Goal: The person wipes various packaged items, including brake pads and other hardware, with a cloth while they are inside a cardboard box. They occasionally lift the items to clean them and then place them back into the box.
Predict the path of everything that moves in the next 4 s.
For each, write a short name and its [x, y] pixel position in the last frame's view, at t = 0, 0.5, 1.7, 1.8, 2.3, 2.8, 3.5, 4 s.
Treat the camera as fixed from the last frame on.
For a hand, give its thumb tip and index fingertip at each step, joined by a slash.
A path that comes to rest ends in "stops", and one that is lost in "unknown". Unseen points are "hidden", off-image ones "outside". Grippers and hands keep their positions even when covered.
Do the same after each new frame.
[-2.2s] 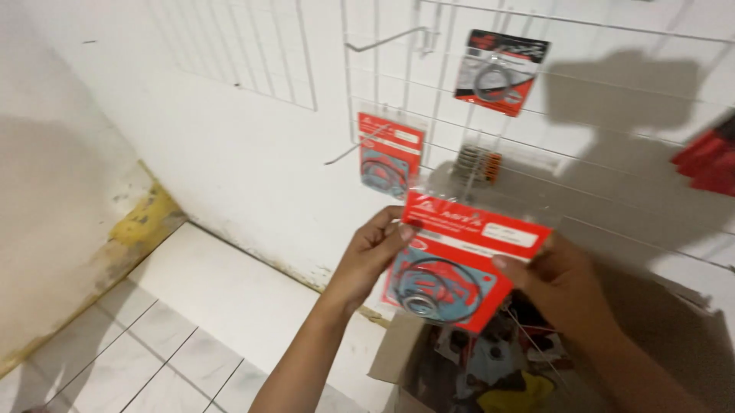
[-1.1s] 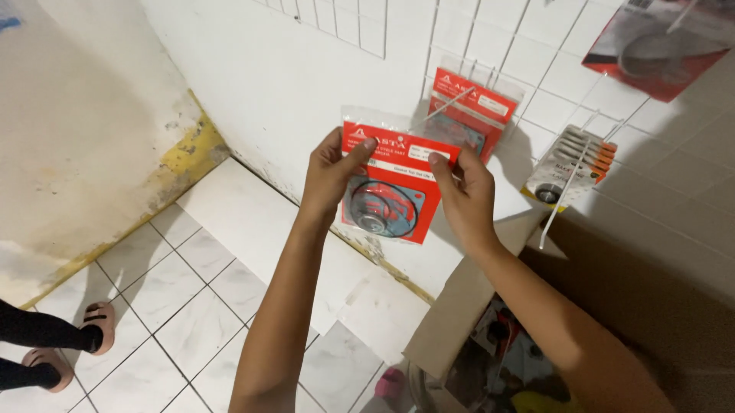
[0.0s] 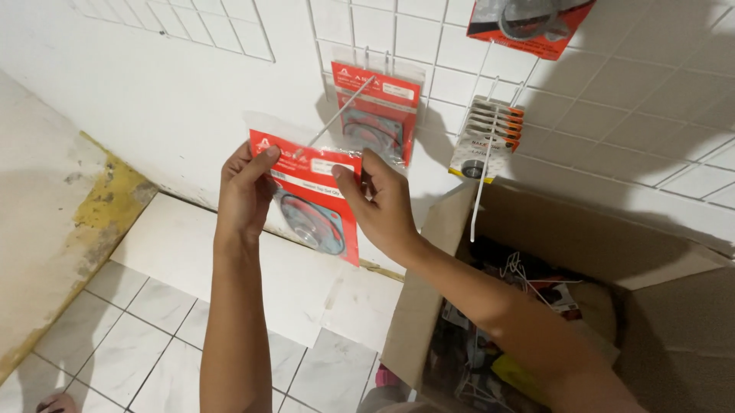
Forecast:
red ASTA gasket package: [308, 195] [353, 148] [386, 117] stops
yellow and gray cloth: [517, 376] [517, 376] [591, 324] [596, 320] [714, 318] outside outside outside
hardware packet with black header: hidden hidden hidden hidden hidden [667, 357] [676, 310] [638, 272]
left hand: [276, 149]/[275, 145] [331, 108]/[327, 108] [638, 382]/[654, 375] [595, 390]/[591, 377] [546, 386]/[561, 382] [673, 332]/[665, 322] [698, 291]/[692, 293] [638, 232]/[652, 253]
right hand: [334, 167]/[347, 185] [384, 177]/[404, 127] [568, 351]/[567, 327] [593, 340]/[589, 300] [640, 317]/[664, 270] outside outside [664, 286]/[678, 268]

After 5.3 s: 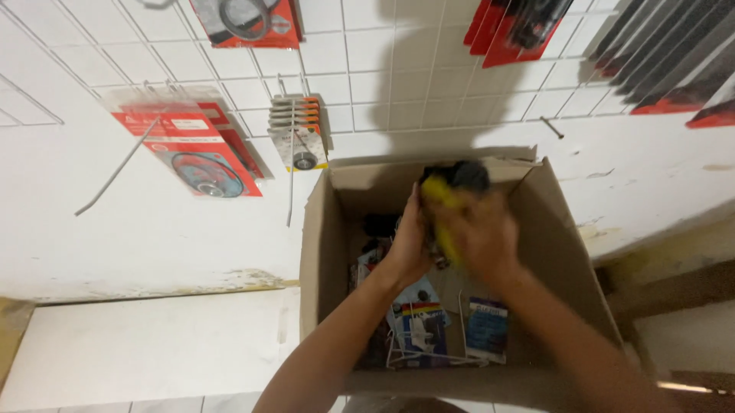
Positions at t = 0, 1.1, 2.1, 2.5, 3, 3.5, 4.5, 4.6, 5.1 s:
yellow and gray cloth: [448, 206] [491, 191] [438, 213] [432, 218] [450, 214] [438, 214] [473, 235] [465, 254] [450, 224]
hardware packet with black header: [432, 206] [449, 218] [443, 199] [442, 199] [432, 200] [421, 198] [427, 205] [429, 211] [419, 189]
left hand: [420, 175]/[460, 189] [432, 201]/[438, 203] [410, 179]/[429, 184] [407, 182]/[428, 192] [399, 169]/[432, 183] [386, 176]/[416, 179] [376, 178]/[414, 182] [387, 176]/[414, 178] [412, 171]/[432, 181]
right hand: [446, 212]/[444, 204] [467, 189]/[487, 177] [433, 227]/[437, 208] [428, 231]/[440, 231] [446, 230]/[459, 204] [434, 234]/[442, 223] [468, 202]/[465, 191] [427, 251]/[432, 209] [442, 217]/[455, 206]

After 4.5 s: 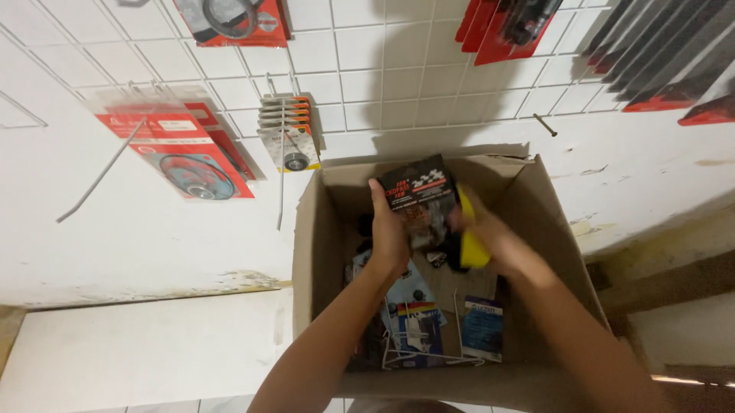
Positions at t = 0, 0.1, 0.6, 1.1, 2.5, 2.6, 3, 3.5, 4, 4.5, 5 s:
yellow and gray cloth: [469, 233] [460, 252] [445, 223] [447, 189] [414, 210] [445, 210] [467, 215] [439, 208] [491, 213] [447, 223] [468, 247]
hardware packet with black header: [421, 204] [423, 210] [412, 188] [423, 209] [408, 193] [411, 201] [405, 199] [412, 202] [430, 198] [433, 238] [444, 240]
left hand: [369, 178]/[408, 181] [380, 176]/[408, 177] [405, 171]/[426, 179] [404, 180]/[447, 192] [366, 177]/[416, 180] [367, 175]/[418, 179] [357, 174]/[408, 172] [408, 188]/[424, 184] [416, 187]/[407, 184] [433, 205]/[439, 182] [443, 210]/[448, 194]
right hand: [462, 201]/[460, 189] [422, 251]/[426, 208] [436, 216]/[449, 204] [442, 215]/[452, 209] [418, 228]/[422, 228] [440, 205]/[446, 211] [454, 191]/[471, 174] [444, 196]/[444, 186] [516, 170]/[512, 169] [445, 211]/[451, 197] [467, 196]/[471, 206]

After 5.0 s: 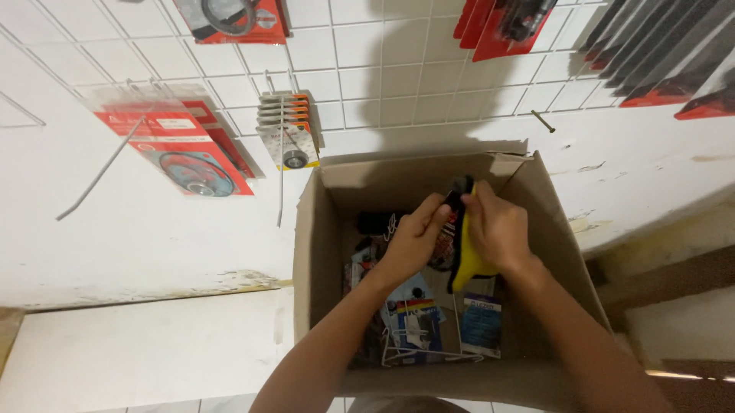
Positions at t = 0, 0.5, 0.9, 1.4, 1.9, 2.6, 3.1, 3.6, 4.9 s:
yellow and gray cloth: [469, 243] [494, 226] [488, 232] [455, 238] [460, 221] [444, 214] [442, 225] [469, 219] [434, 249]
hardware packet with black header: [446, 235] [474, 229] [443, 208] [405, 183] [426, 186] [424, 180] [425, 183] [423, 186] [400, 185]
left hand: [445, 205]/[449, 189] [457, 201]/[463, 202] [483, 233]/[476, 204] [380, 158]/[415, 168] [415, 169]/[440, 181] [404, 178]/[433, 193] [402, 181]/[436, 193] [395, 165]/[441, 181] [415, 183]/[409, 176]
right hand: [468, 192]/[473, 202] [535, 165]/[517, 175] [541, 169]/[518, 173] [464, 225]/[464, 186] [451, 202]/[477, 182] [455, 213]/[439, 201] [450, 219]/[440, 208] [479, 190]/[468, 177] [418, 219]/[442, 197]

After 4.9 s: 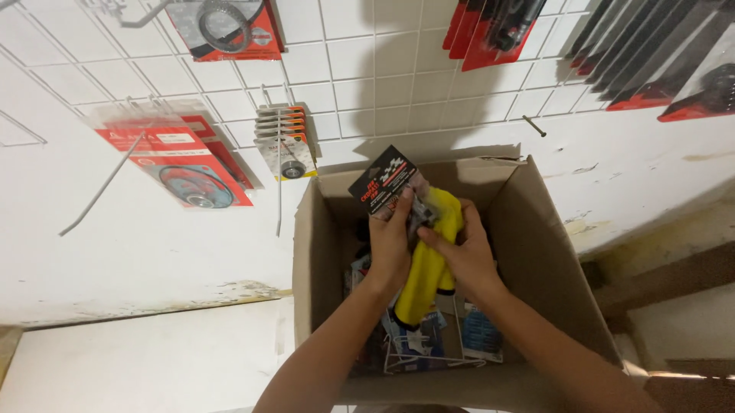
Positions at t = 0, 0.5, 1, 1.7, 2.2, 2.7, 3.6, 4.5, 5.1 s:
yellow and gray cloth: [432, 255] [453, 235] [432, 240] [404, 232] [434, 237] [425, 266] [429, 278] [432, 242] [448, 246]
hardware packet with black header: [397, 193] [392, 192] [412, 185] [426, 200] [410, 198] [412, 197] [406, 202] [441, 208] [417, 205]
left hand: [411, 191]/[405, 184] [403, 188]/[401, 186] [404, 184]/[428, 187] [399, 181]/[442, 196] [389, 181]/[428, 191] [382, 176]/[429, 185] [381, 187]/[429, 179] [409, 175]/[459, 197] [386, 171]/[437, 185]
right hand: [416, 226]/[438, 204] [446, 213]/[465, 190] [420, 253]/[425, 210] [438, 236]/[409, 226] [442, 229]/[425, 227] [437, 247]/[417, 226] [441, 248]/[417, 228] [449, 231]/[423, 222] [463, 224]/[436, 216]

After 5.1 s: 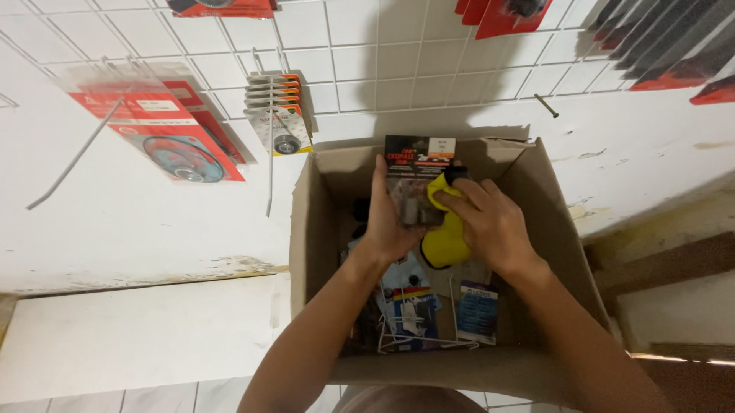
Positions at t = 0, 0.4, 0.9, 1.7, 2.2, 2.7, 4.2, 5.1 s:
yellow and gray cloth: [447, 224] [447, 225] [430, 235] [429, 259] [436, 252] [447, 243] [451, 177] [448, 195]
hardware packet with black header: [417, 180] [419, 182] [418, 179] [425, 181] [459, 182] [431, 182] [424, 182] hidden
left hand: [385, 144]/[439, 160] [386, 151]/[438, 167] [381, 150]/[440, 154] [390, 144]/[447, 174] [420, 160]/[447, 187] [400, 140]/[426, 167] [431, 187]/[425, 161] [451, 186]/[437, 167]
right hand: [464, 202]/[436, 193] [465, 203]/[440, 196] [445, 226]/[416, 212] [441, 218]/[425, 198] [452, 205]/[432, 173] [465, 200]/[450, 170] [460, 190]/[438, 160] [463, 195]/[483, 163]

